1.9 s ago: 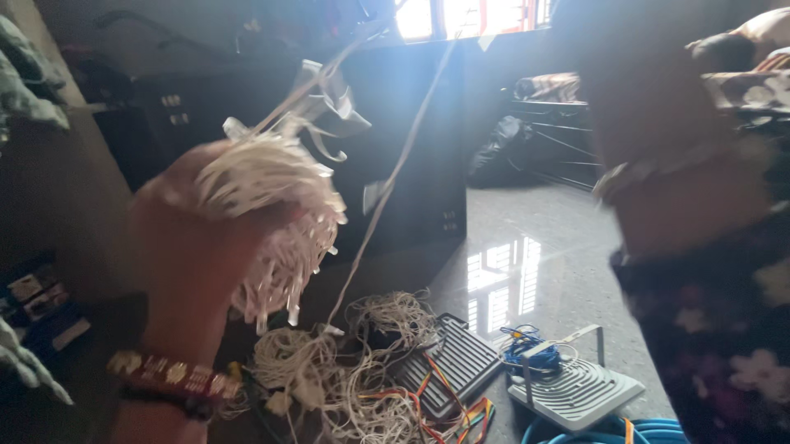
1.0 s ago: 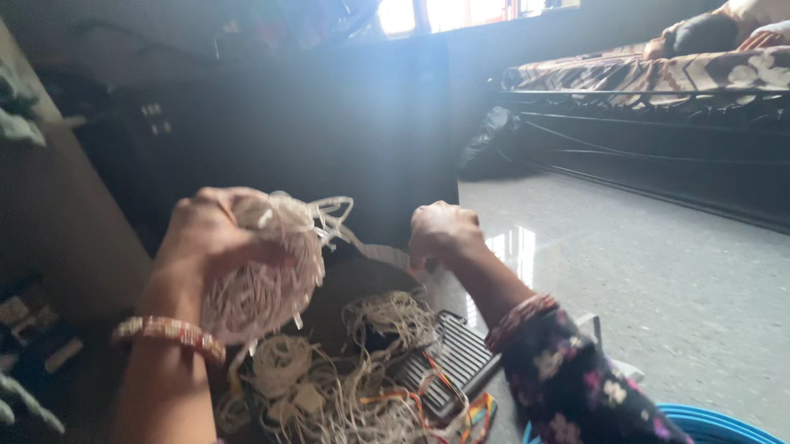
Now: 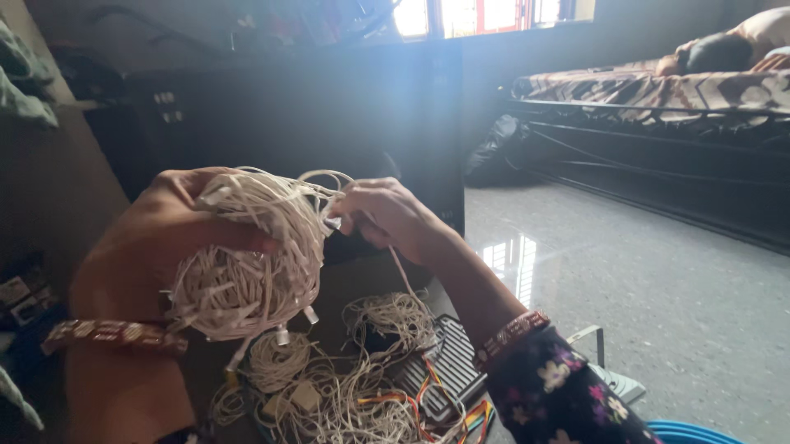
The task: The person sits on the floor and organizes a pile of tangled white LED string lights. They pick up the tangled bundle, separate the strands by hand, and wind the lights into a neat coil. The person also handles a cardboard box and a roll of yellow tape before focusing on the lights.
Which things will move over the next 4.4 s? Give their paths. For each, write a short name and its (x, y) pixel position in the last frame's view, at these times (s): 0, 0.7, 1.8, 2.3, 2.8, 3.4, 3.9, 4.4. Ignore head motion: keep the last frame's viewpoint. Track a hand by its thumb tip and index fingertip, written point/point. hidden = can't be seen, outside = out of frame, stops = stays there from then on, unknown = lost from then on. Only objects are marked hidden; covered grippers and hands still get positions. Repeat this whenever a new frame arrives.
white LED string lights bundle: (253, 253) (296, 199) (316, 237) (321, 169) (361, 252) (323, 258) (324, 171) (311, 184)
left hand: (266, 246)/(265, 201) (287, 171)/(266, 142) (317, 247)/(288, 163) (320, 171)/(299, 139) (352, 277)/(304, 147) (344, 247)/(279, 135) (323, 147)/(247, 89) (276, 164)/(232, 119)
right hand: (341, 203)/(333, 213) (312, 228)/(325, 175) (355, 273)/(343, 178) (344, 195)/(335, 184) (378, 235)/(365, 205) (343, 226)/(333, 152) (340, 216)/(337, 172) (326, 197)/(330, 147)

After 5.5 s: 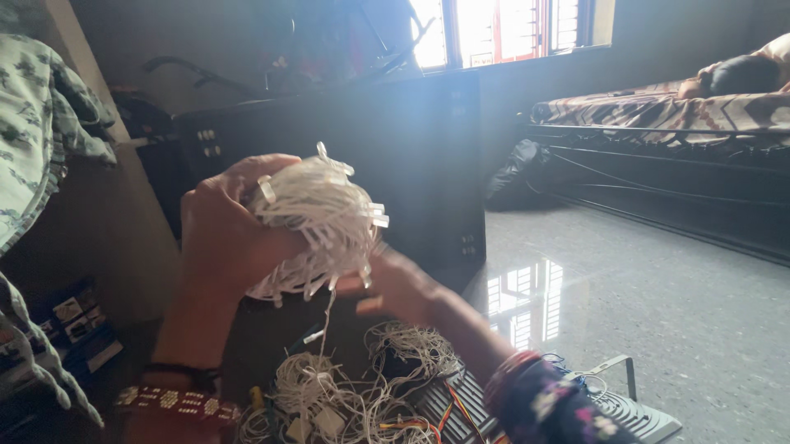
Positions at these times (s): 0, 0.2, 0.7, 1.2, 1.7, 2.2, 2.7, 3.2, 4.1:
white LED string lights bundle: (315, 228) (316, 223) (304, 202) (292, 214) (335, 231) (311, 262) (332, 192) (361, 177) (360, 281)
left hand: (321, 222)/(294, 161) (322, 209)/(287, 156) (314, 202)/(268, 144) (299, 214)/(257, 160) (339, 218)/(321, 171) (305, 263)/(301, 204) (331, 195)/(299, 140) (358, 199)/(298, 135) (372, 283)/(352, 210)
right hand: (372, 232)/(337, 248) (332, 301)/(320, 317) (409, 187)/(405, 191) (464, 210)/(467, 210) (363, 271)/(347, 218) (384, 246)/(380, 215) (362, 258)/(357, 219) (395, 188)/(384, 183) (364, 275)/(350, 181)

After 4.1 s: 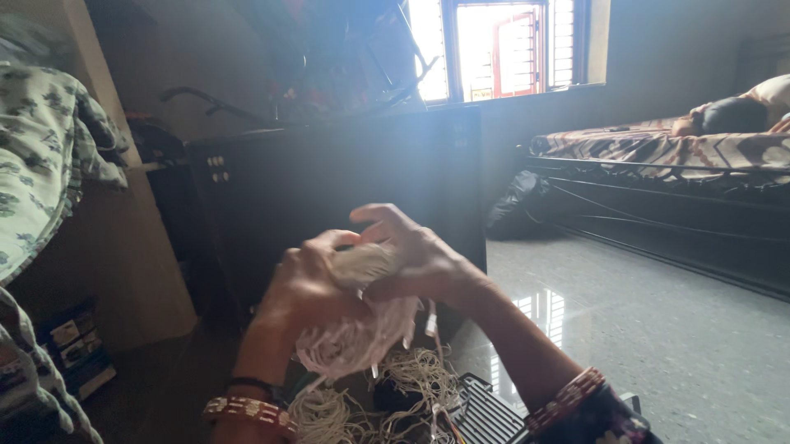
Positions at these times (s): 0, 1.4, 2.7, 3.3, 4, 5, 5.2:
white LED string lights bundle: (360, 308) (374, 324) (293, 260) (279, 268) (288, 277) (330, 255) (353, 257)
left hand: (372, 310)/(353, 239) (382, 348)/(367, 251) (299, 251)/(267, 206) (280, 258)/(240, 220) (283, 265)/(274, 236) (323, 246)/(295, 225) (343, 272)/(247, 193)
right hand: (365, 303)/(351, 211) (400, 329)/(376, 268) (420, 183)/(415, 187) (389, 247)/(392, 265) (363, 270)/(348, 290) (353, 263)/(357, 262) (363, 261)/(392, 241)

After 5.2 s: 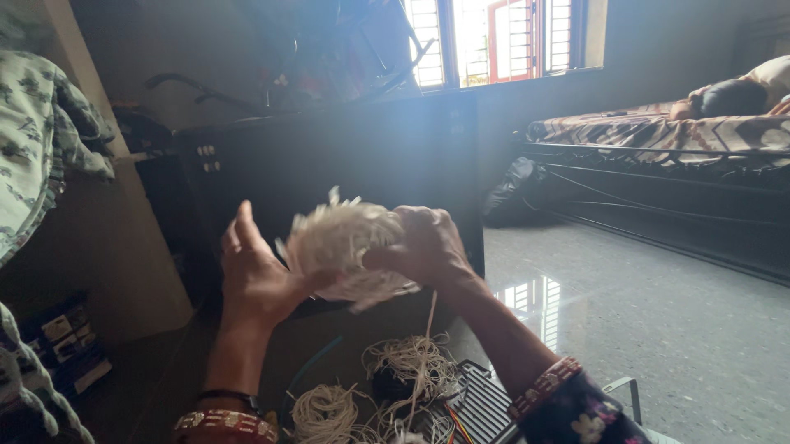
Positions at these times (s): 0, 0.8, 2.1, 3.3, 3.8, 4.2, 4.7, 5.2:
white LED string lights bundle: (349, 253) (299, 307) (391, 209) (322, 195) (338, 189) (377, 235) (362, 252) (313, 262)
left hand: (339, 268)/(239, 188) (317, 295)/(304, 251) (387, 235)/(353, 146) (326, 191)/(294, 149) (355, 222)/(312, 149) (383, 278)/(334, 174) (377, 244)/(344, 198) (312, 235)/(288, 194)
right hand: (360, 256)/(389, 235) (362, 299)/(349, 225) (403, 199)/(398, 141) (376, 267)/(365, 234) (364, 217)/(369, 205) (401, 206)/(395, 179) (377, 244)/(360, 185) (420, 266)/(404, 249)

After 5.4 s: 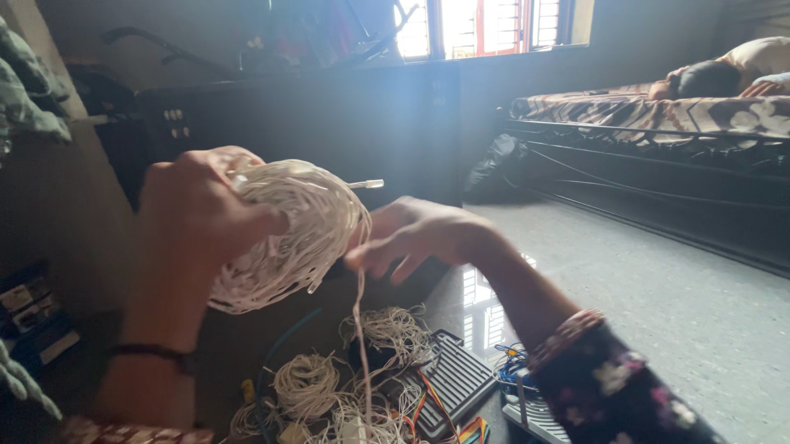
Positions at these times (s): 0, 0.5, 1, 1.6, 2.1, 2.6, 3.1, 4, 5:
white LED string lights bundle: (286, 234) (257, 250) (283, 181) (326, 184) (339, 255) (293, 270) (269, 199) (340, 263) (268, 235)
left hand: (278, 213)/(260, 177) (236, 217)/(234, 203) (274, 163)/(251, 133) (310, 185)/(260, 119) (349, 278)/(325, 175) (297, 275)/(305, 210) (256, 195)/(236, 144) (353, 264)/(322, 184) (248, 213)/(252, 174)
right hand: (359, 261)/(351, 256) (399, 186)/(398, 206) (345, 220)/(341, 220) (360, 174)/(371, 163) (342, 244)/(336, 183) (378, 179)/(364, 156) (311, 286)/(314, 261) (367, 231)/(375, 221) (372, 277)/(362, 245)

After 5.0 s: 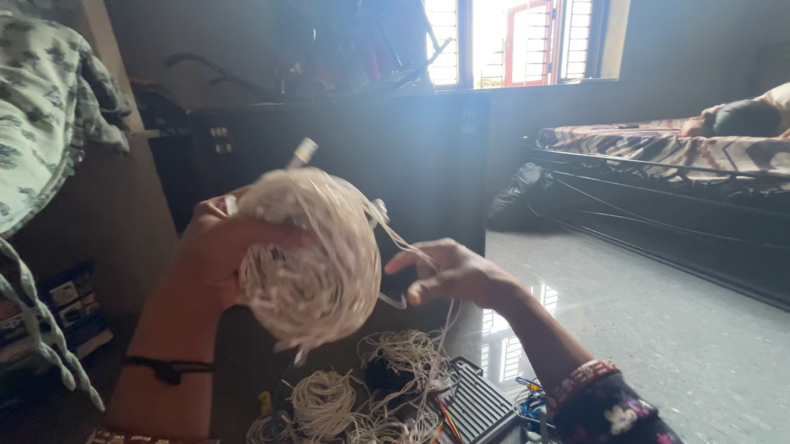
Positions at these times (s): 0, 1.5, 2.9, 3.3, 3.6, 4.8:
white LED string lights bundle: (309, 257) (378, 290) (313, 188) (370, 226) (384, 282) (326, 207)
left hand: (297, 236)/(301, 199) (401, 292)/(393, 189) (305, 166)/(218, 147) (327, 206)/(292, 144) (416, 290)/(396, 200) (324, 170)/(299, 138)
right hand: (401, 303)/(391, 270) (395, 267)/(387, 228) (360, 239)/(351, 217) (391, 214)/(406, 190) (399, 254)/(398, 210) (383, 306)/(363, 274)

